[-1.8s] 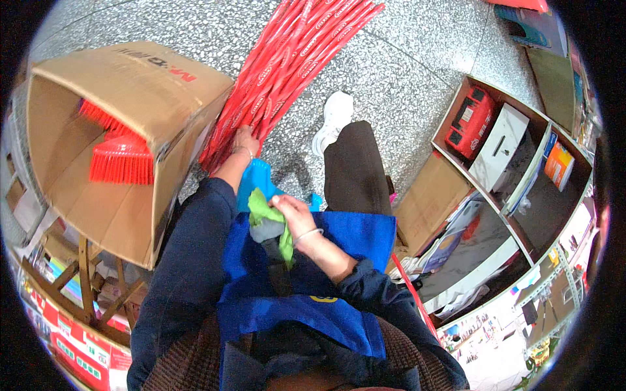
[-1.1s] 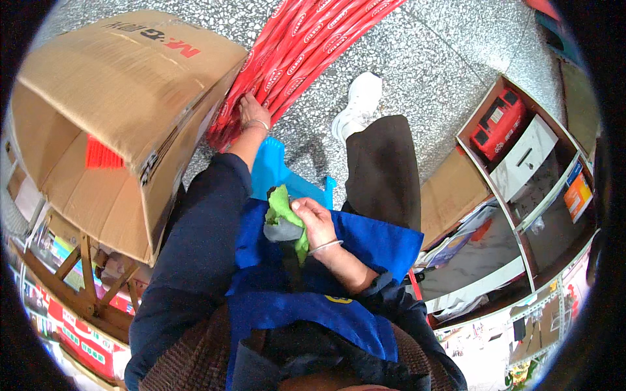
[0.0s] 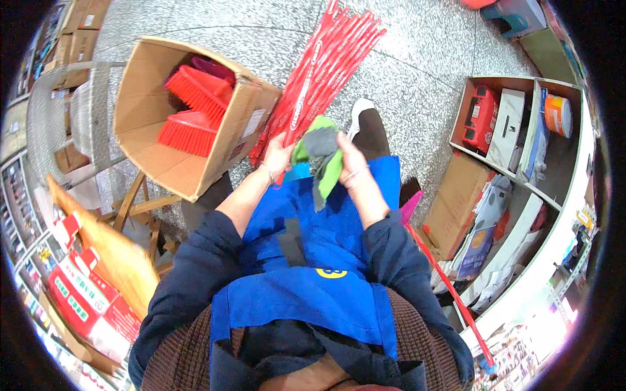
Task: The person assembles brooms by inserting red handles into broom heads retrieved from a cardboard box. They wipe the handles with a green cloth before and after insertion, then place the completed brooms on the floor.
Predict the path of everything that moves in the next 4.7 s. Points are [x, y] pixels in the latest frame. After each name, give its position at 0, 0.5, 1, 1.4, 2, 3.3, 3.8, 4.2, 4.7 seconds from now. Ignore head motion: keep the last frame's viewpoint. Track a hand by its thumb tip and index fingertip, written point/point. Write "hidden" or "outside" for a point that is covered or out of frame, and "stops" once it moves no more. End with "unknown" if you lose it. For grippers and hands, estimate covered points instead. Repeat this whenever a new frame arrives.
green and grey cloth: [321, 154] [315, 183] [319, 179] [369, 195] [314, 216] [530, 130] [548, 150] [438, 142] [390, 221]
red broom handle: [307, 93] [295, 93] [223, 115] [289, 5] [489, 78] [379, 221] [412, 221] [439, 158] [436, 211]
left hand: [300, 137]/[301, 136] [311, 192]/[300, 164] [272, 225]/[263, 205] [276, 218]/[268, 210] [297, 220]/[299, 207] [199, 260]/[198, 257] [228, 256]/[223, 252] [273, 235]/[266, 228] [296, 250]/[292, 208]
right hand: [337, 132]/[324, 131] [320, 189]/[314, 160] [353, 187]/[352, 165] [387, 199]/[367, 174] [315, 211]/[373, 186] [554, 135]/[549, 121] [562, 153]/[555, 138] [453, 142]/[441, 130] [373, 239]/[389, 205]

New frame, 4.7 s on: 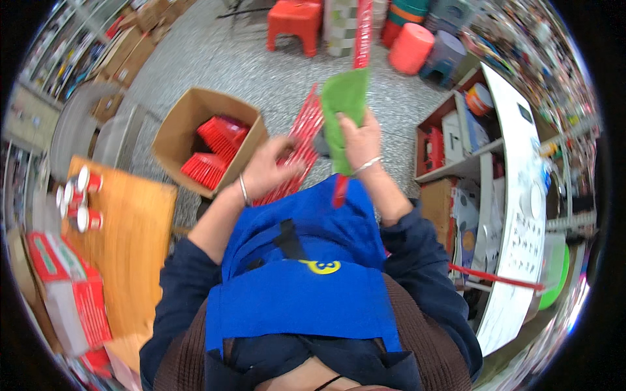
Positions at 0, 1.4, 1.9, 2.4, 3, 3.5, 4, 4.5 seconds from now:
green and grey cloth: [342, 109] [398, 152] [341, 175] [391, 231] [378, 174] [424, 234] [471, 223] [346, 210]
red broom handle: [356, 93] [184, 105] [294, 128] [325, 187] [369, 172] [421, 222] [470, 211] [340, 212]
left hand: [300, 166]/[296, 142] [127, 61]/[137, 61] [290, 102]/[289, 104] [246, 98]/[244, 95] [279, 155]/[276, 132] [317, 217]/[328, 200] [409, 199]/[420, 188] [279, 174]/[279, 172]
right hand: [338, 119]/[340, 106] [406, 149]/[402, 134] [335, 195]/[337, 176] [387, 251]/[385, 239] [360, 187]/[367, 175] [412, 224]/[416, 222] [458, 214]/[459, 211] [334, 216]/[339, 213]

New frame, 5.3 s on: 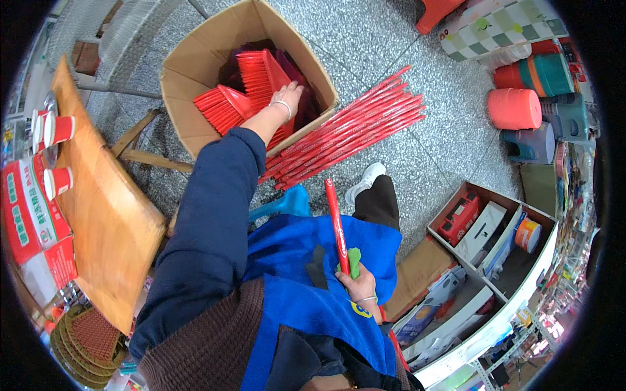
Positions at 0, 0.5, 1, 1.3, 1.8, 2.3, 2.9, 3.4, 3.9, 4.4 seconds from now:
green and grey cloth: [352, 262] [353, 263] [354, 259] [353, 255] [357, 255] [369, 283] [360, 312] [370, 308] [333, 335] [361, 283]
red broom handle: [344, 266] [345, 268] [346, 264] [346, 262] [349, 258] [358, 287] [349, 312] [346, 340] [342, 361] [348, 304]
red broom head: [264, 78] [254, 103] [242, 104] [235, 98] [244, 73] [330, 115] [307, 245] [187, 346] outside [309, 230]
left hand: [290, 102]/[299, 87] [267, 93]/[261, 89] [244, 107]/[244, 107] [235, 107]/[233, 106] [241, 94]/[233, 73] [301, 104]/[312, 84] [341, 211]/[336, 153] [358, 295]/[345, 269] [366, 367]/[419, 328] [370, 230]/[375, 196]
right hand: [337, 273]/[348, 268] [337, 274]/[348, 269] [338, 271]/[350, 257] [338, 268]/[347, 250] [342, 266]/[350, 250] [345, 294]/[358, 274] [336, 319]/[353, 299] [343, 313]/[363, 299] [361, 346]/[341, 324] [335, 287]/[359, 273]

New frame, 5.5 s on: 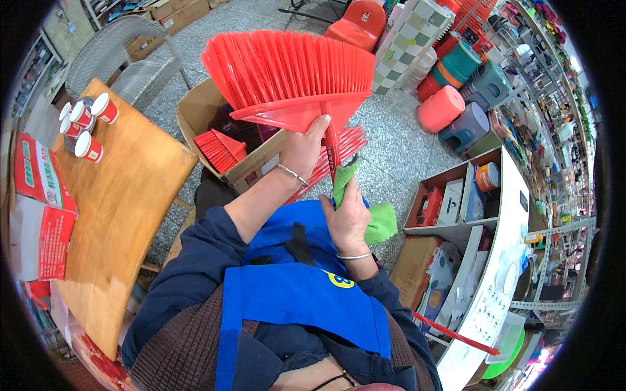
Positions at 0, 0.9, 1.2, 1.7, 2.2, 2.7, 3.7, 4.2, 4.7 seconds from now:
green and grey cloth: [364, 203] [348, 177] [342, 169] [339, 183] [340, 201] [348, 191] [325, 200] [432, 272] [413, 212]
red broom handle: [340, 203] [343, 216] [339, 196] [346, 235] [350, 238] [350, 238] [328, 204] [339, 225] [349, 227]
red broom head: [295, 88] [299, 88] [297, 95] [294, 98] [301, 110] [303, 109] [289, 94] [290, 85] [298, 94]
left hand: [326, 118]/[322, 108] [333, 124]/[332, 117] [332, 136]/[329, 133] [331, 141]/[328, 139] [334, 147]/[337, 139] [326, 142]/[334, 136] [300, 127]/[304, 125] [303, 120]/[304, 113] [317, 131]/[322, 126]
right hand: [326, 195]/[351, 170] [328, 189]/[344, 168] [324, 180]/[344, 165] [325, 183]/[330, 168] [329, 194]/[333, 185] [350, 174]/[343, 173] [316, 208]/[331, 189] [453, 269]/[447, 263] [429, 211]/[423, 202]

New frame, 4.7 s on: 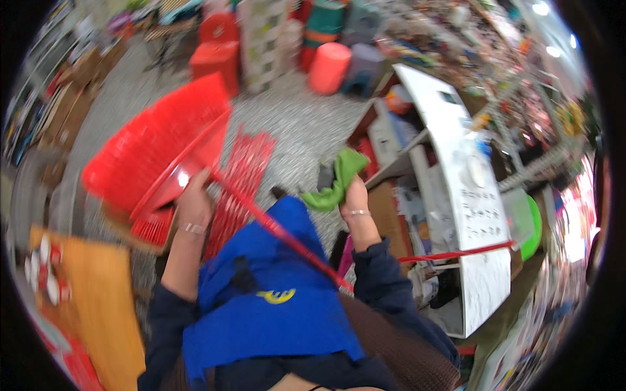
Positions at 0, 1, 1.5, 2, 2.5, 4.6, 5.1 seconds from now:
green and grey cloth: [335, 181] [241, 202] [265, 213] [267, 189] [226, 197] [201, 211] [219, 216]
red broom handle: [282, 233] [257, 222] [295, 249] [288, 233] hidden hidden [278, 253]
red broom head: [168, 152] [176, 172] [224, 154] [224, 121] [162, 167] [177, 188] [182, 192]
left hand: [202, 171]/[204, 164] [220, 187]/[224, 180] [237, 190]/[253, 193] [218, 154]/[230, 154] [210, 189]/[208, 182] [195, 215]/[205, 201] [204, 225]/[214, 210]
right hand: [350, 170]/[340, 166] [240, 205]/[242, 193] [258, 227]/[253, 215] [259, 201]/[271, 181] [236, 210]/[236, 196] [214, 206]/[205, 196] [232, 200]/[218, 192]

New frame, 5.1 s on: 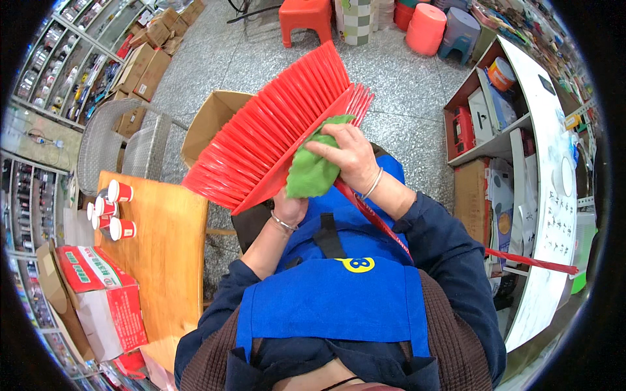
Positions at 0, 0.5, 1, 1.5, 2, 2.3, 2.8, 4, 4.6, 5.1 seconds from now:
green and grey cloth: [315, 164] [379, 140] [359, 153] [370, 142] [292, 152] [330, 113] [298, 136] [475, 136] [346, 167] [353, 173]
red broom handle: [370, 213] [376, 213] [379, 202] [367, 209] [366, 216] [367, 221] [377, 216] [372, 214] [369, 194] [381, 191]
red broom head: [276, 135] [298, 124] [301, 69] [253, 126] [267, 125] [264, 133] [263, 131] [257, 124] [242, 131] [266, 120]
left hand: [297, 172]/[309, 157] [314, 174]/[325, 156] [309, 129]/[322, 123] [306, 141]/[312, 148] [313, 154]/[318, 168] [320, 158]/[319, 171] [326, 144]/[331, 139] [295, 133]/[309, 143] [279, 122]/[295, 131] [270, 142]/[276, 129]
right hand: [332, 149]/[318, 138] [374, 128]/[371, 127] [342, 166]/[341, 151] [362, 138]/[362, 126] [316, 147]/[305, 135] [353, 115]/[343, 103] [320, 147]/[311, 136] [476, 133]/[475, 118] [338, 177]/[341, 156] [358, 181]/[355, 161]

